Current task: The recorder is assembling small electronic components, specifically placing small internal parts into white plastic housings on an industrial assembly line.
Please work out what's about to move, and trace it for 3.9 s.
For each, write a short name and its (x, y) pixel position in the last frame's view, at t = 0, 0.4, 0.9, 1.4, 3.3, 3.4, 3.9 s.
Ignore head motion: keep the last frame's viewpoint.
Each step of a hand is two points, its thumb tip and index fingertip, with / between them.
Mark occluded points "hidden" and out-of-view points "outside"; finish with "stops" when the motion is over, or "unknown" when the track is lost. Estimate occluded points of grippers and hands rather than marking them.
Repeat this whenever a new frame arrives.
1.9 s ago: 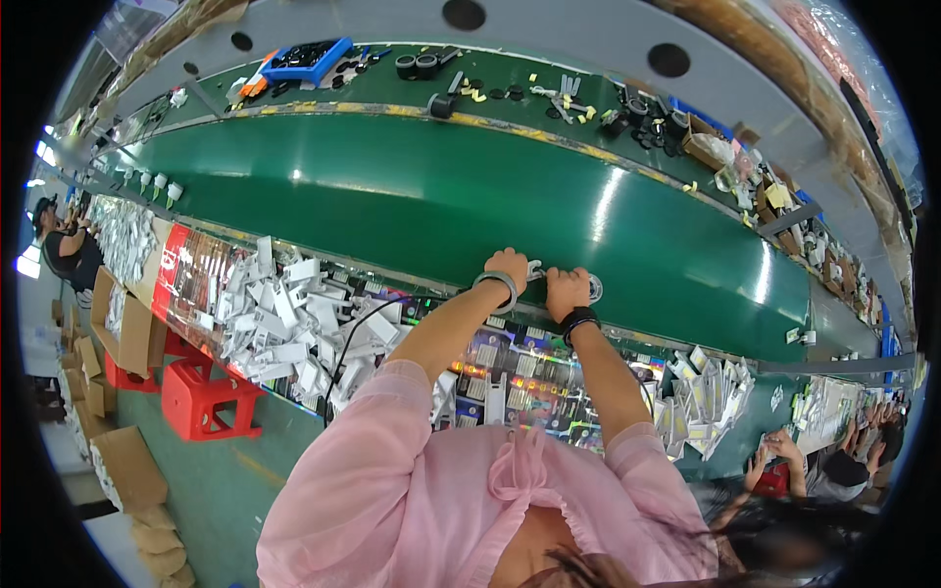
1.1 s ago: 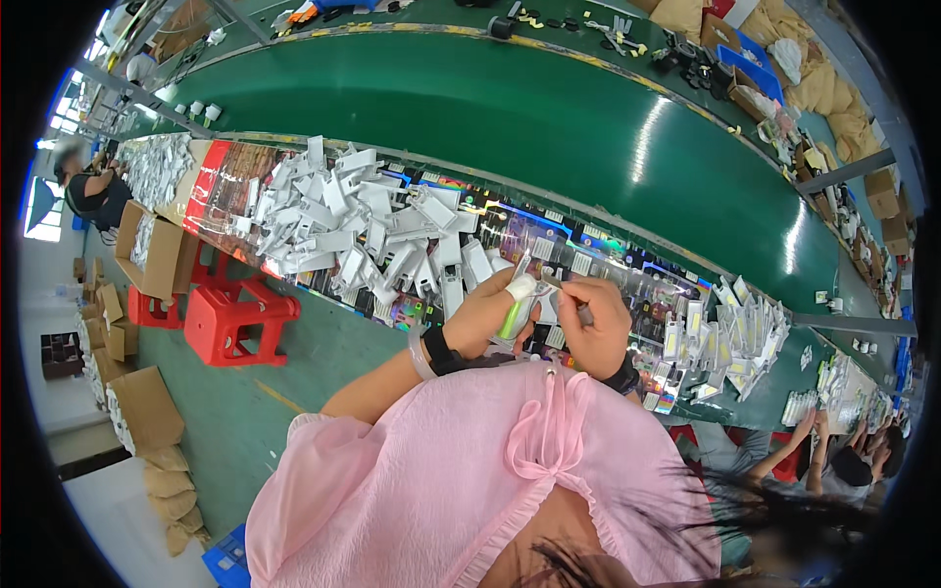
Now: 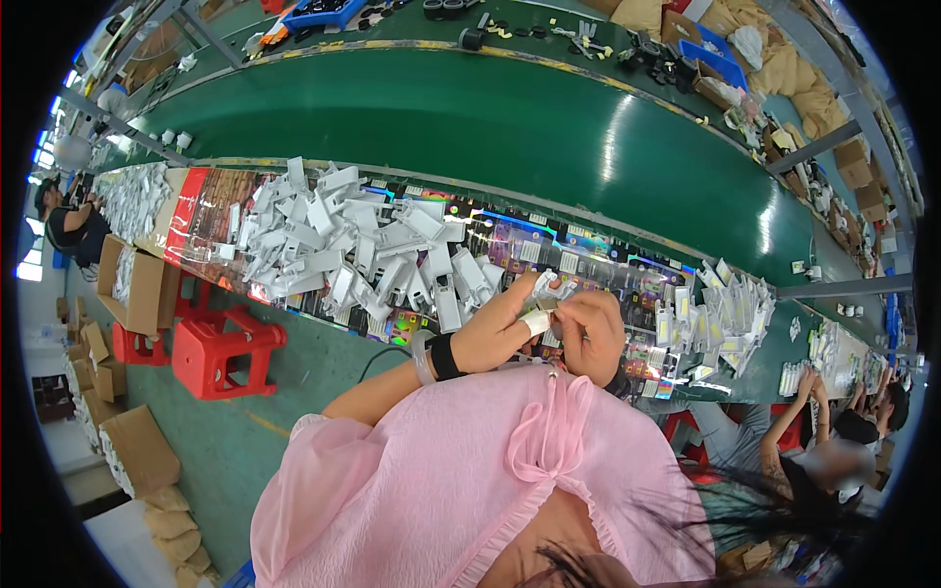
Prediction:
white lamp assembly with round head and green battery: (543, 298) (545, 297) (542, 301) (537, 298) (542, 318) (543, 314) (538, 300)
left hand: (540, 318)/(556, 285) (546, 324)/(556, 286) (550, 317)/(563, 280) (532, 313)/(551, 284) (552, 336)/(565, 300) (551, 334)/(563, 303) (549, 323)/(554, 298)
right hand: (560, 312)/(564, 307) (556, 314)/(562, 309) (553, 317)/(558, 312) (546, 319)/(552, 318) (545, 337)/(554, 333) (546, 333)/(554, 330) (551, 322)/(557, 309)

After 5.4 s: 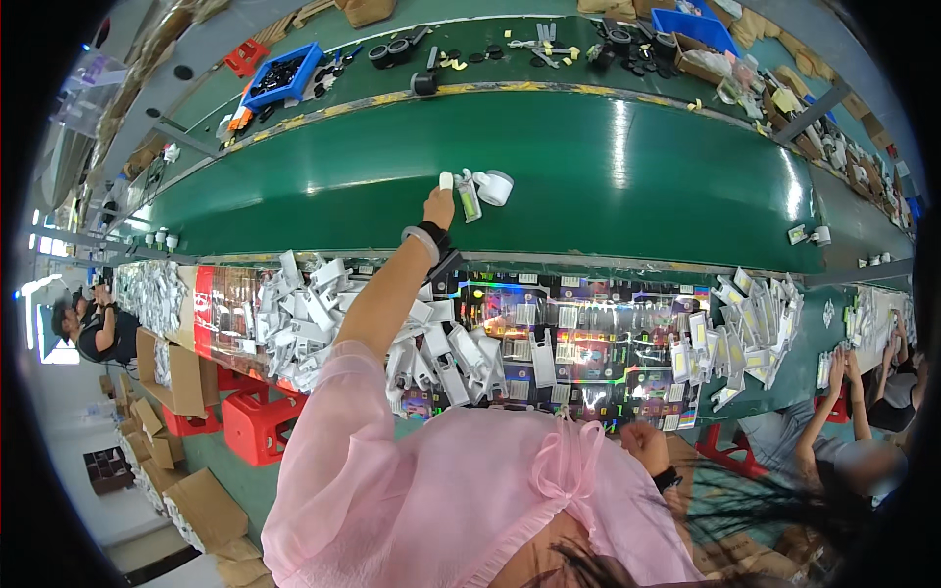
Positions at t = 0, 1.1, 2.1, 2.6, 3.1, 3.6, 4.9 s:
white lamp assembly with round head and green battery: (481, 191) (431, 211) stops
white lamp assembly with round head and green battery: (807, 235) (807, 235) (807, 235) (807, 235) (807, 235) (807, 235) (779, 228)
left hand: (440, 184)/(448, 191) (422, 471)/(429, 467) (443, 452)/(450, 448) (445, 442)/(446, 438) (437, 452)/(429, 449) (450, 441)/(448, 434) (432, 397)/(448, 396)
right hand: (624, 434)/(624, 435) (611, 468)/(612, 468) (612, 474)/(611, 473) (608, 462)/(604, 463) (596, 440)/(606, 443) (647, 474)/(650, 473) (788, 235)/(789, 233)

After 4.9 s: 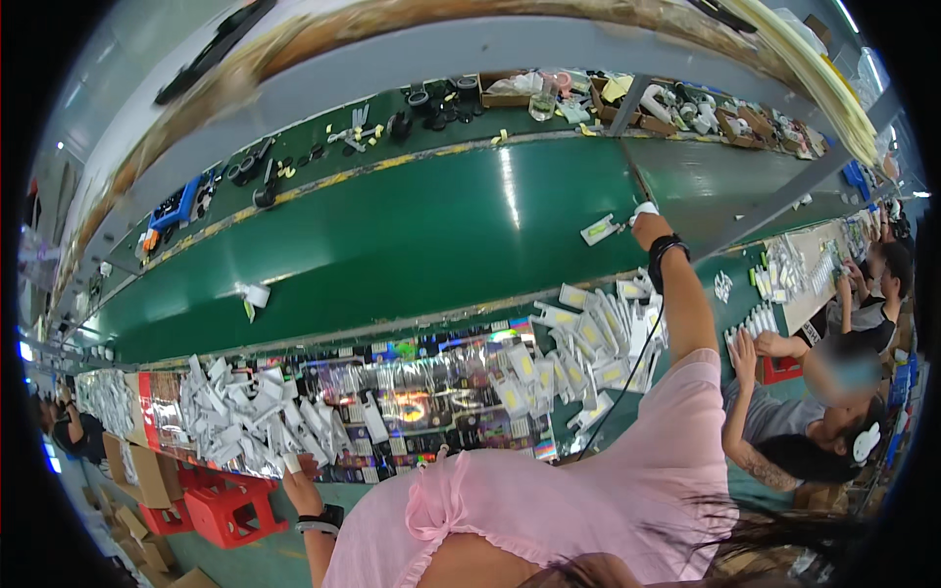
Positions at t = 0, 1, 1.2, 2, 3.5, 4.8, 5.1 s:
white lamp assembly with round head and green battery: (617, 223) (551, 227) (479, 313) (307, 461) (315, 449) (306, 451) (303, 454)
left hand: (291, 460)/(308, 458) (166, 283)/(229, 265) (159, 324)/(221, 309) (320, 461)/(335, 443) (329, 452)/(336, 429) (320, 458)/(329, 430) (320, 464)/(319, 433)
right hand: (636, 226)/(638, 222) (564, 212)/(566, 211) (491, 289)/(489, 284) (319, 474)/(321, 466) (347, 449)/(334, 441) (331, 453)/(324, 452) (331, 461)/(320, 458)

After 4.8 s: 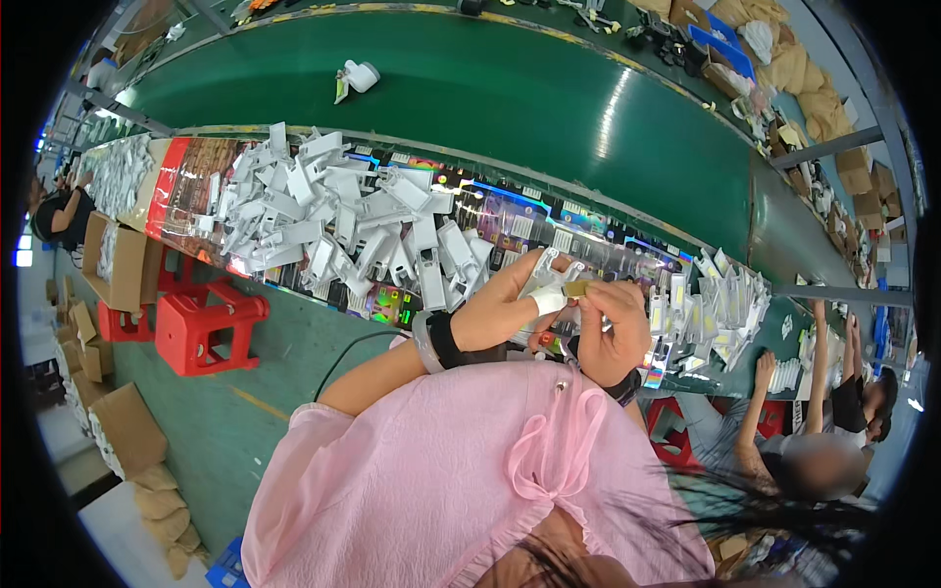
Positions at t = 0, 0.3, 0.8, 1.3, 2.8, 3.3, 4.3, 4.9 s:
white lamp assembly with round head and green battery: (553, 282) (556, 284) (558, 293) (555, 300) (574, 237) (607, 135) (620, 132) (620, 132)
pile of white housings with yellow LED panels: (715, 309) (715, 309) (715, 309) (715, 309) (715, 309) (715, 309) (728, 316) (733, 315)
left hand: (556, 298)/(569, 268) (556, 306)/(574, 266) (562, 317)/(579, 271) (564, 328)/(580, 272) (527, 262)/(529, 240) (511, 279)/(522, 275) (613, 321)/(649, 272) (642, 308)/(693, 298)
right hand: (580, 297)/(589, 292) (571, 306)/(581, 298) (568, 310)/(579, 301) (568, 310)/(577, 303) (582, 243)/(586, 245) (606, 152)/(608, 150) (655, 343)/(703, 337) (684, 354)/(722, 346)

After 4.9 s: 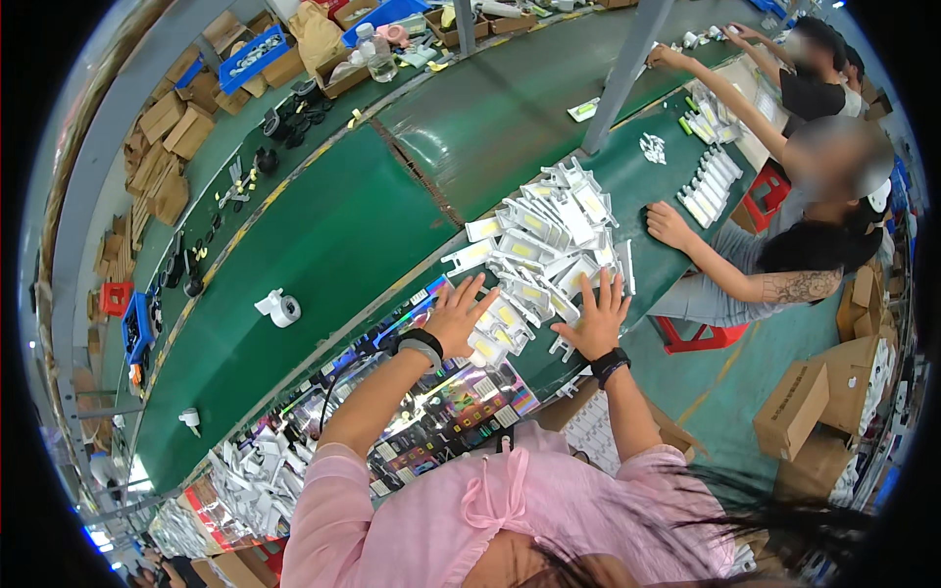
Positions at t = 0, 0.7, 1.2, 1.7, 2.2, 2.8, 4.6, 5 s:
white lamp assembly with round head and green battery: (588, 107) (588, 107) (588, 107) (588, 107) (588, 107) (588, 107) (553, 129) (527, 134)
pile of white housings with yellow LED panels: (541, 257) (575, 235) (581, 235) (573, 241) (577, 244) (587, 249) (604, 220) (604, 220)
left hand: (467, 348)/(495, 288) (537, 333)/(557, 272) (539, 306)/(526, 250) (508, 255)/(481, 221) (524, 259)/(504, 221) (558, 263)/(555, 216) (420, 370)/(428, 347) (430, 364)/(437, 341)
right hand: (553, 328)/(584, 276) (604, 291)/(627, 250) (621, 297)/(647, 258) (554, 187)/(552, 162) (520, 192)/(532, 177) (582, 206)/(585, 198) (524, 146)/(526, 151) (494, 159)/(497, 163)

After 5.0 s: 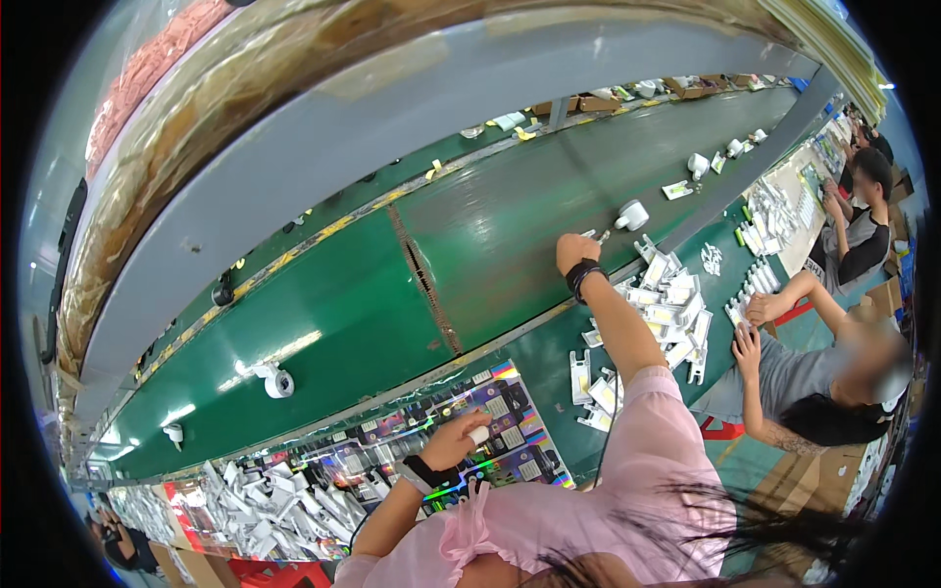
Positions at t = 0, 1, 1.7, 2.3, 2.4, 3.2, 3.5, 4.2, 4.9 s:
white lamp assembly with round head and green battery: (604, 231) (444, 377) (402, 519) (372, 550) (368, 552) (361, 552) (364, 549) (356, 529) (324, 380)
left hand: (479, 439)/(489, 419) (443, 365)/(455, 363) (400, 488)/(418, 472) (396, 553)/(381, 518) (391, 556)/(376, 521) (381, 568)/(359, 532) (375, 557)/(358, 523) (364, 530)/(369, 508) (208, 575)/(216, 571)
right hand: (568, 248)/(569, 252) (461, 356)/(457, 351) (427, 492)/(420, 487) (399, 547)/(394, 547) (393, 549)/(388, 549) (381, 548)/(373, 551) (383, 547)/(373, 552) (372, 532)/(366, 532) (324, 360)/(318, 356)

